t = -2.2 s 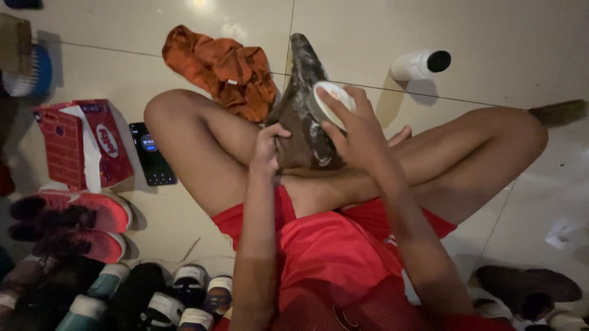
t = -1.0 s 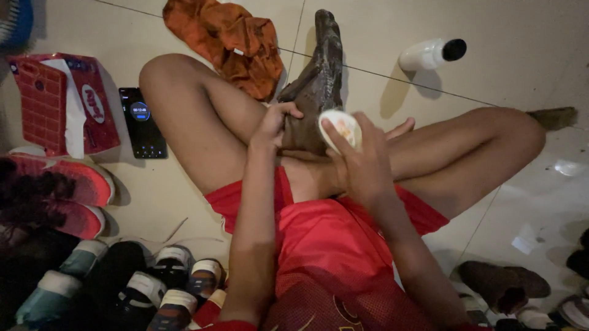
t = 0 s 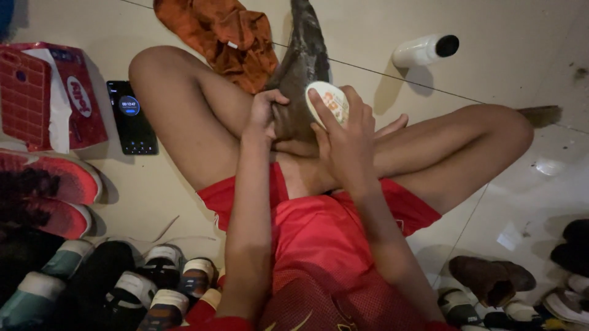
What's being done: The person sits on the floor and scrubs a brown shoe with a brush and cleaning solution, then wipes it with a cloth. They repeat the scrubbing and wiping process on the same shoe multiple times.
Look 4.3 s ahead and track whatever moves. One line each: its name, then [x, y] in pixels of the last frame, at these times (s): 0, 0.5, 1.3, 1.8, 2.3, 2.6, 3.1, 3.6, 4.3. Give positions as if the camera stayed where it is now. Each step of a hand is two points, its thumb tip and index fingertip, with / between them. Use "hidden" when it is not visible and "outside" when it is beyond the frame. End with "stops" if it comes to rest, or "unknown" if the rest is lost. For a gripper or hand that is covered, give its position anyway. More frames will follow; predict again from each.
white oval scrub brush: [327, 104] [331, 127] [328, 102] [333, 107] [322, 70] [327, 96] [326, 93] [326, 33] [340, 85]
left hand: [291, 102]/[301, 98] [289, 101]/[298, 94] [293, 99]/[299, 92] [296, 101]/[301, 94] [289, 103]/[293, 93] [308, 105]/[303, 89] [309, 100]/[301, 83] [301, 107]/[291, 96] [304, 108]/[295, 98]
right hand: [314, 121]/[311, 93] [316, 136]/[314, 115] [311, 115]/[315, 88] [319, 125]/[319, 96] [318, 90]/[307, 59] [317, 114]/[309, 85] [316, 111]/[313, 77] [320, 55]/[312, 20] [329, 103]/[329, 71]

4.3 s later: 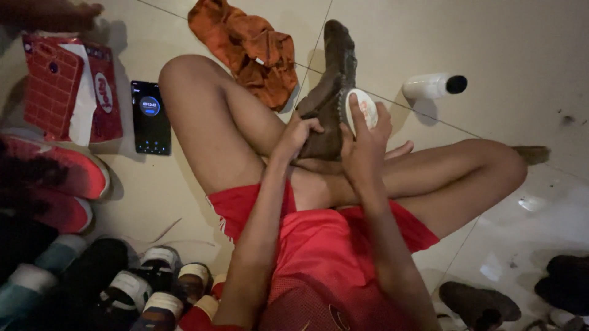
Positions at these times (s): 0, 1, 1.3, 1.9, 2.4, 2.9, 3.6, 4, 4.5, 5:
white oval scrub brush: [360, 111] [354, 110] [368, 80] [374, 68] [370, 41] [361, 12] [353, 8] [371, 74] [358, 115] [357, 136]
left hand: [321, 128]/[312, 117] [327, 126]/[320, 118] [328, 131]/[332, 124] [326, 131]/[327, 125] [324, 127]/[320, 122] [325, 130]/[318, 128] [324, 127]/[319, 126] [326, 126]/[320, 125] [314, 128]/[307, 118] [315, 126]/[315, 119]
right hand: [347, 126]/[352, 97] [337, 122]/[348, 92] [355, 97]/[359, 66] [363, 80]/[373, 50] [364, 58]/[365, 24] [357, 26]/outside [354, 10]/outside [360, 85]/[375, 55] [346, 126]/[360, 95] [344, 151]/[349, 122]

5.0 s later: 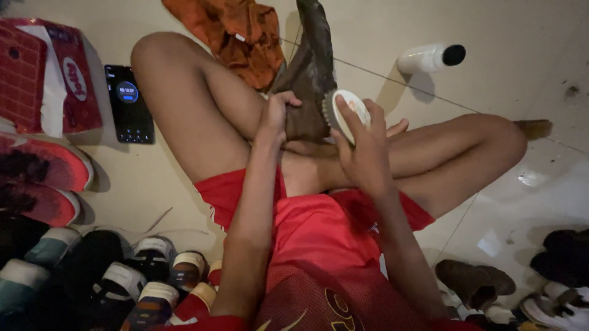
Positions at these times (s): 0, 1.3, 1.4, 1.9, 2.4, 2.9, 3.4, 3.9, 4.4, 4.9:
brown ankle boot: [311, 74] [308, 70] [308, 68] [307, 63] [300, 65] [305, 64] [303, 61] [305, 81] [294, 84] [171, 60]
white oval scrub brush: [347, 114] [344, 95] [347, 123] [330, 108] [343, 149] [320, 132] [309, 123] [372, 97] [364, 89] [365, 94]
orange cloth: [232, 37] [232, 37] [232, 37] [232, 37] [232, 37] [232, 37] [232, 37] [232, 37] [232, 37] [219, 4]
left hand: [305, 105]/[305, 98] [300, 95]/[302, 93] [299, 95]/[303, 91] [291, 93]/[299, 88] [278, 83]/[282, 80] [285, 88]/[289, 85] [286, 85]/[291, 84] [298, 98]/[295, 92] [282, 107]/[286, 87] [139, 119]/[147, 82]
right hand: [333, 131]/[337, 99] [327, 112]/[330, 82] [328, 140]/[333, 114] [314, 120]/[312, 98] [331, 156]/[329, 144] [312, 137]/[302, 132] [300, 133]/[293, 123] [390, 94]/[376, 88] [386, 88]/[396, 76] [224, 36]/outside

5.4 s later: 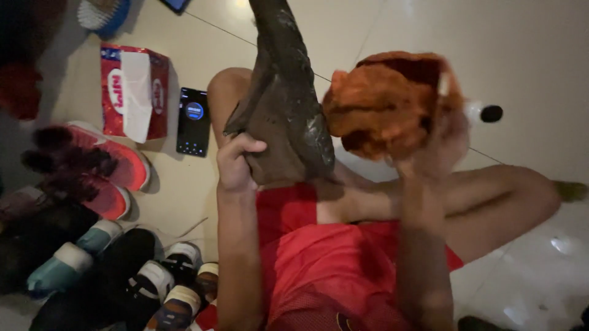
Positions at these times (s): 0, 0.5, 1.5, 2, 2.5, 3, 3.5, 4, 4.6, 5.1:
brown ankle boot: [285, 101] [315, 128] [332, 147] [335, 147] [387, 165] [414, 197] [391, 224] [387, 229] [390, 225] [401, 196]
orange cloth: [387, 106] [355, 163] [401, 213] [392, 247] [416, 215] [481, 183] [494, 180] [490, 179] [497, 185] [509, 168]
left hand: [260, 146]/[267, 108] [295, 190]/[304, 151] [300, 201]/[309, 172] [313, 200]/[316, 196] [370, 237]/[375, 200] [376, 298]/[360, 284] [335, 273]/[365, 242] [348, 259]/[372, 250] [353, 264]/[380, 241] [359, 258]/[361, 247]
right hand: [422, 92]/[405, 84] [350, 195]/[357, 160] [372, 239]/[395, 213] [380, 282]/[396, 271] [396, 240]/[407, 241] [463, 206]/[482, 171] [472, 212]/[474, 129] [464, 173]/[491, 144] [474, 184]/[483, 147] [541, 156]/[500, 119]

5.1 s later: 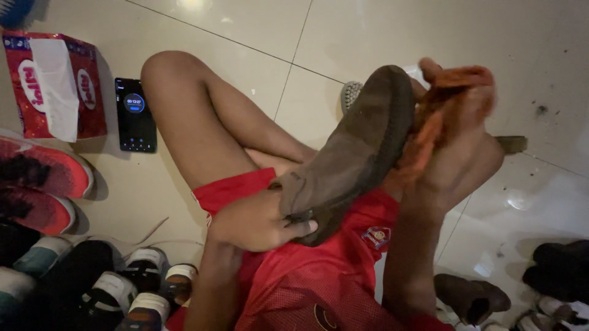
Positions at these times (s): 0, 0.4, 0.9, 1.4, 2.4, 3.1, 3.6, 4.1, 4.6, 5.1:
brown ankle boot: [352, 156] [354, 167] [352, 176] [326, 155] [324, 157] [313, 151] [286, 150] [314, 149] [320, 150] [339, 164]
orange cloth: [446, 110] [438, 112] [414, 158] [370, 226] [369, 194] [375, 218] [348, 222] [369, 180] [388, 202] [388, 170]
left hand: [316, 226]/[319, 215] [311, 224]/[339, 193] [330, 237]/[348, 216] [307, 207]/[321, 171] [268, 170]/[276, 163] [272, 172]/[294, 154] [246, 166]/[263, 145] [290, 179]/[303, 163] [296, 213]/[312, 176] [307, 251]/[325, 213]
right hand: [473, 93]/[434, 65] [439, 125]/[451, 76] [411, 174]/[412, 132] [393, 245]/[360, 219] [374, 197]/[364, 183] [384, 230]/[363, 211] [345, 227]/[351, 234] [346, 211]/[368, 158] [399, 196]/[414, 175] [389, 168]/[390, 166]

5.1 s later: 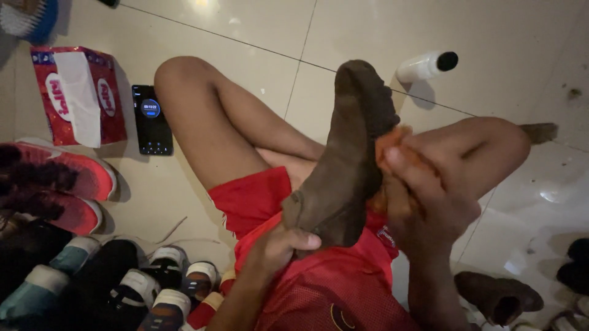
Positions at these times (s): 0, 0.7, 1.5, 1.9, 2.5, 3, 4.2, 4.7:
brown ankle boot: [345, 156] [315, 98] [413, 187] outside outside outside [498, 49] outside
orange cloth: [398, 161] [378, 164] [352, 120] stops
left hand: [314, 244]/[333, 206] [303, 201]/[314, 192] [363, 225]/[360, 219] [526, 179]/[558, 172] [376, 155]/[369, 146] [368, 154]/[359, 155] [99, 30]/[89, 43] outside
right hand: [395, 158]/[395, 155] [344, 122]/[342, 112] [514, 165]/[452, 133] [564, 242]/outside outside [571, 230]/outside [470, 46]/[516, 64] [354, 15]/[369, 27]

